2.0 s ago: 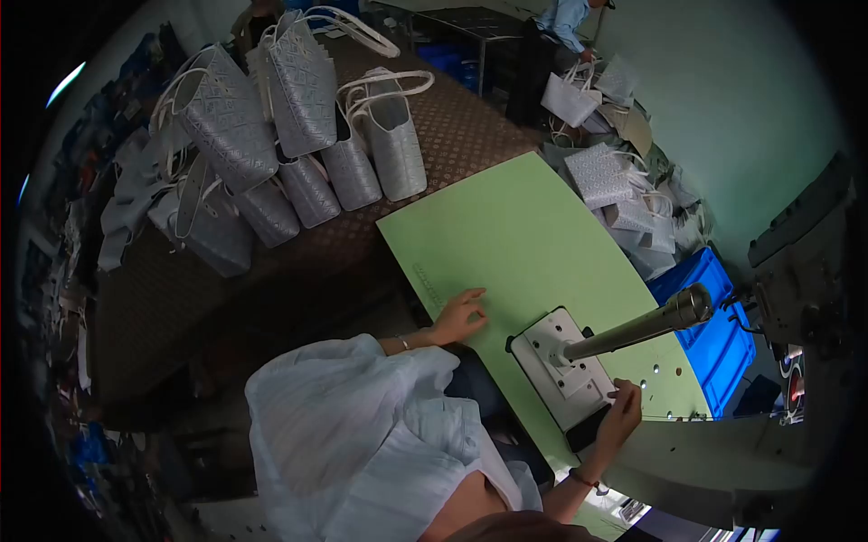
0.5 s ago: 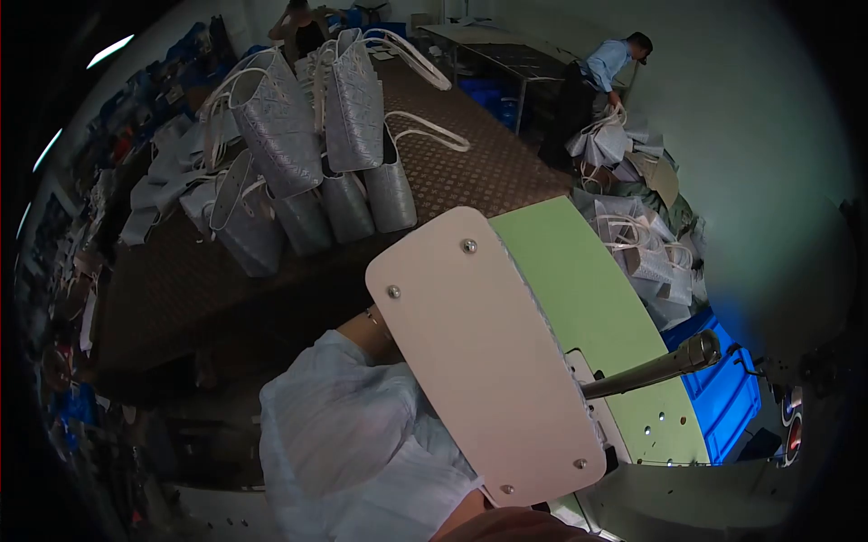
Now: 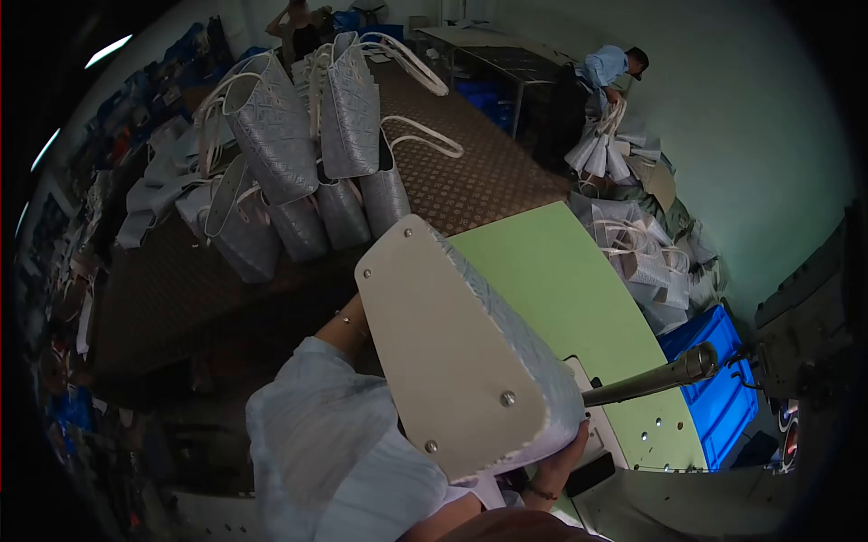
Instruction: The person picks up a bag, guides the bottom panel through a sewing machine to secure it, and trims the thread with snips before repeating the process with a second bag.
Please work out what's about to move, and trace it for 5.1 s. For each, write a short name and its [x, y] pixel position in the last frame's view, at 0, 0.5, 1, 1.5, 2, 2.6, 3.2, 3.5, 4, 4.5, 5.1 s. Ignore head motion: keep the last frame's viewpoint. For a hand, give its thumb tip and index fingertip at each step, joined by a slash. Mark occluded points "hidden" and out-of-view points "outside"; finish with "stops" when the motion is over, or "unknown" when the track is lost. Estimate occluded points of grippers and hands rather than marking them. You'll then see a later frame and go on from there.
silver patterned tote bag with cream studded base: [468, 352] [536, 297] [640, 318] [617, 317] [661, 325] [665, 315] [665, 307] [662, 298] [665, 288] [665, 289] [665, 299]
left hand: [424, 240]/[425, 250] [414, 345]/[475, 226] [496, 403]/[629, 222] [623, 373]/[719, 328] [643, 347]/[720, 334] [646, 331]/[726, 325] [641, 335]/[719, 325] [644, 335]/[720, 327] [644, 331]/[714, 325] [657, 324]/[718, 318] [663, 324]/[716, 318]
right hand: [586, 422]/[565, 401] [632, 356]/[620, 334] [692, 387]/[678, 348] [656, 396]/[645, 380] [699, 364]/[708, 354] [730, 334]/[732, 324] [724, 354]/[733, 340] [723, 357]/[728, 347] [681, 374]/[713, 352] [694, 363]/[710, 345] [695, 349]/[708, 338]

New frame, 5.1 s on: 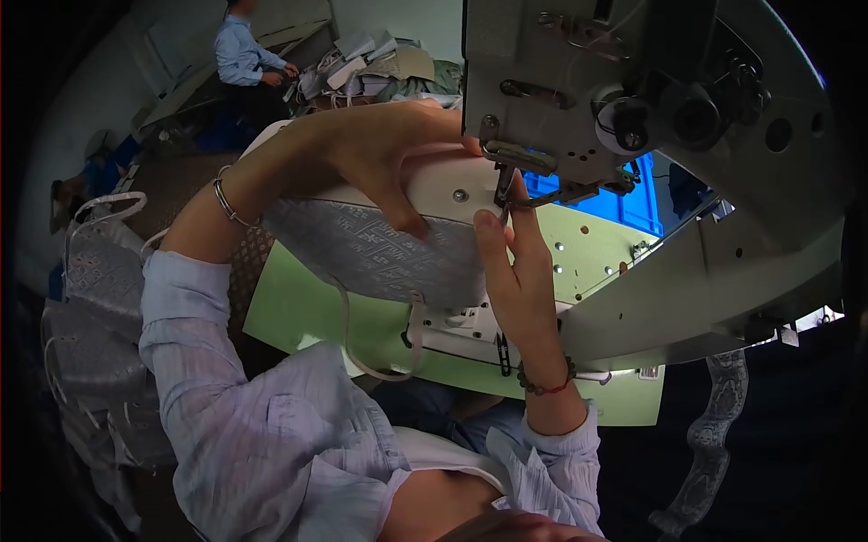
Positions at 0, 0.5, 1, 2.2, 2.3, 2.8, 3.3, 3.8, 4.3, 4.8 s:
silver patterned tote bag with cream studded base: [387, 214] [388, 219] [386, 231] [374, 284] [368, 290] [398, 345] [391, 346] [397, 324] [406, 301] [396, 305]
left hand: [413, 234]/[478, 167] [414, 233]/[478, 168] [409, 233]/[474, 161] [439, 253]/[434, 157] [433, 260]/[431, 155] [444, 279]/[400, 165] [269, 451]/[316, 336] [294, 373]/[346, 343] [305, 356]/[347, 309] [290, 369]/[326, 324]
right hand: [477, 219]/[496, 186] [454, 209]/[488, 167] [448, 198]/[462, 179] [461, 203]/[463, 180] [460, 205]/[458, 171] [459, 276]/[507, 200] [481, 259]/[510, 198] [494, 262]/[509, 201] [472, 274]/[507, 210] [464, 279]/[501, 202]

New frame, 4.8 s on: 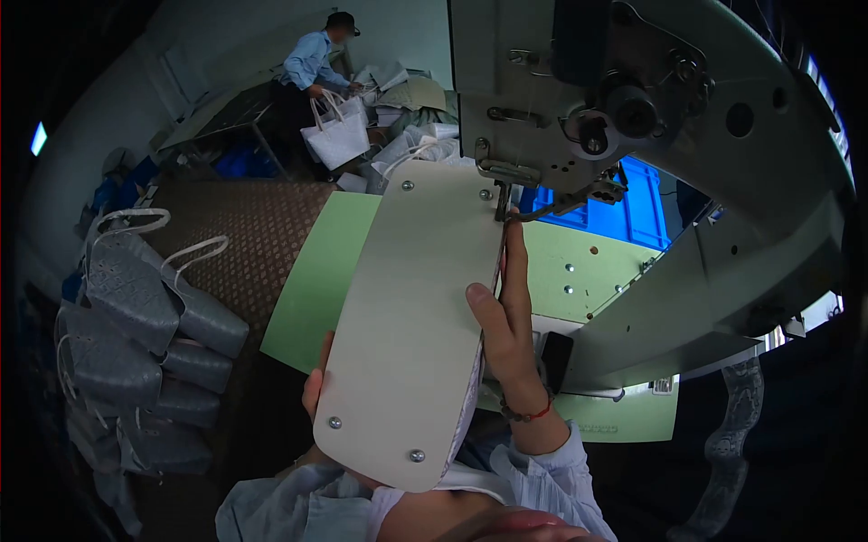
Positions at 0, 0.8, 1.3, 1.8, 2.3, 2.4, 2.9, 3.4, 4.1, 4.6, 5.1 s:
silver patterned tote bag with cream studded base: [412, 318] [416, 298] [413, 280] [421, 259] [422, 246] [425, 240] [433, 218] [437, 212] [443, 215] [429, 228] [414, 252]
left hand: [309, 380]/[345, 339] [334, 383]/[356, 302] [406, 414]/[352, 330] [422, 394]/[367, 305] [429, 357]/[376, 267] [432, 350]/[378, 261] [440, 314]/[392, 226] [445, 285]/[402, 199] [438, 256]/[499, 186] [451, 269]/[484, 193] [403, 323]/[472, 195]
right hand: [474, 290]/[507, 220] [476, 291]/[510, 221] [478, 280]/[505, 217] [484, 274]/[506, 217] [481, 279]/[507, 218] [470, 291]/[507, 221] [468, 274]/[509, 216] [440, 242]/[507, 188] [450, 221]/[484, 191] [459, 227]/[468, 197] [491, 233]/[482, 204]

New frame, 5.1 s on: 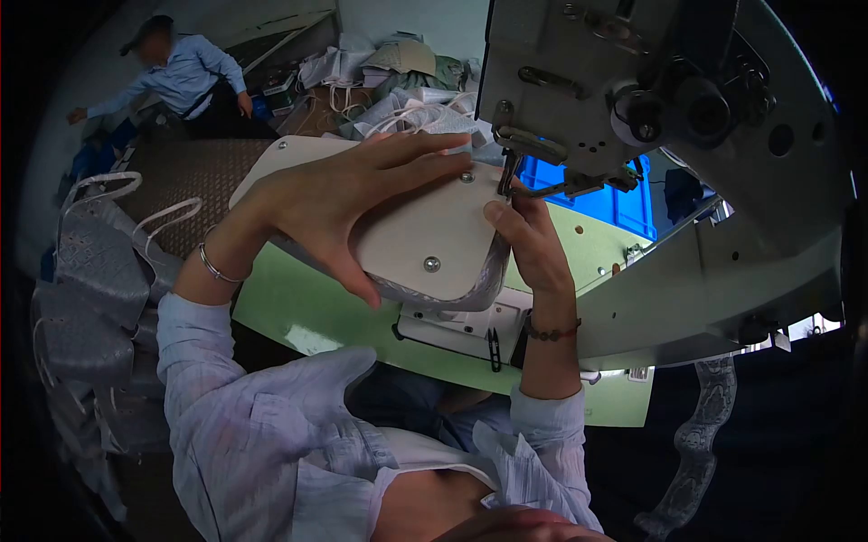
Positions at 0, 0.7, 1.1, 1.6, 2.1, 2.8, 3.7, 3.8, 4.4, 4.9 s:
silver patterned tote bag with cream studded base: [393, 224] [387, 211] [376, 207] [375, 201] [368, 242] [373, 324] [384, 308] [383, 302] [391, 271] [402, 240]
left hand: [378, 305]/[466, 163] [386, 248]/[476, 189] [373, 233]/[469, 162] [385, 208]/[466, 155] [412, 263]/[455, 144] [401, 309]/[397, 171] [286, 387]/[298, 309] [283, 384]/[308, 292] [381, 426]/[318, 344] [388, 394]/[333, 301]
right hand: [483, 208]/[474, 174] [473, 258]/[520, 170] [468, 231]/[517, 163] [446, 192]/[483, 152] [465, 193]/[472, 159] [450, 269]/[499, 190] [472, 265]/[502, 192] [493, 274]/[501, 194] [506, 273]/[501, 197] [484, 266]/[501, 193]

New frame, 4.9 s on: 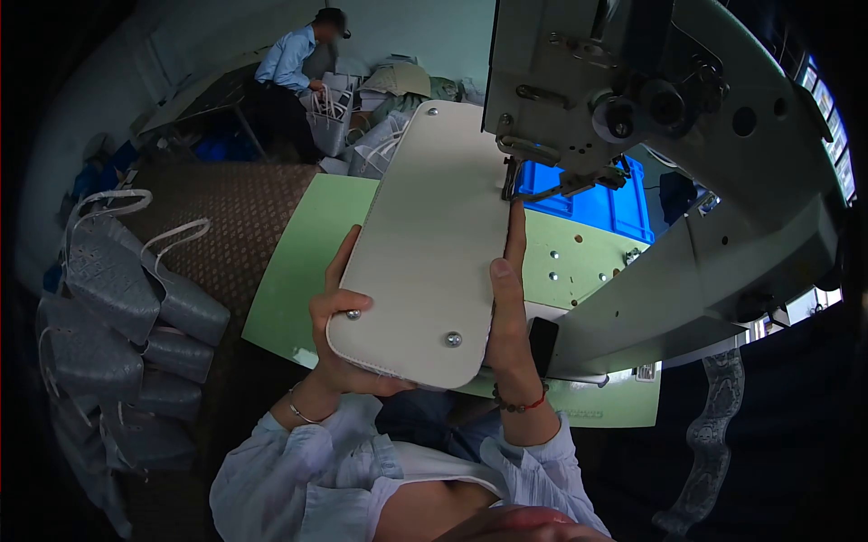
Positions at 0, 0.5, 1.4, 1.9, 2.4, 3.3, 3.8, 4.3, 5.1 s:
silver patterned tote bag with cream studded base: [429, 241] [434, 221] [440, 198] [447, 191] [454, 199] [417, 224] [414, 232] [407, 223] [402, 207]
left hand: [417, 386]/[367, 297] [428, 354]/[376, 255] [442, 282]/[403, 193] [444, 252]/[413, 170] [436, 232]/[490, 161] [460, 297]/[477, 166] [417, 293]/[495, 194] [406, 275]/[480, 225] [414, 260]/[489, 202]
right hand: [503, 259]/[511, 199] [503, 257]/[510, 201] [441, 246]/[511, 186] [446, 215]/[512, 167] [452, 198]/[489, 165] [477, 214]/[471, 169] [508, 224]/[515, 177] [462, 305]/[515, 235] [469, 291]/[513, 220]

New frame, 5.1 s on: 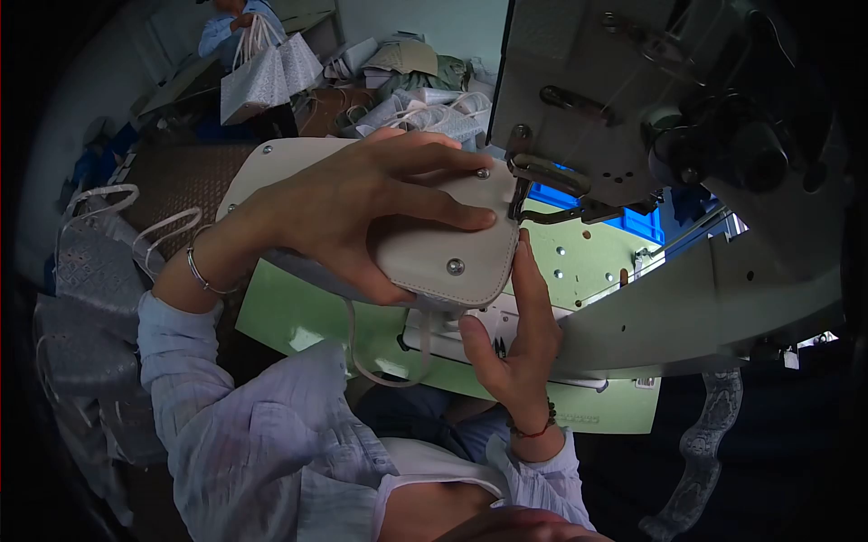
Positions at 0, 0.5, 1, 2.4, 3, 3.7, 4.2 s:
silver patterned tote bag with cream studded base: [384, 224] [383, 222] [383, 223] [372, 222] [376, 228] [378, 226] [385, 244]
left hand: [398, 285]/[489, 224] [402, 281]/[484, 213] [400, 286]/[482, 208] [391, 274]/[475, 204] [394, 268]/[484, 192] [398, 275]/[479, 201] [415, 304]/[485, 208]
right hand: [461, 320]/[517, 243] [462, 318]/[518, 235] [464, 319]/[521, 236] [566, 278]/[562, 251] [617, 341]/[614, 319] unknown

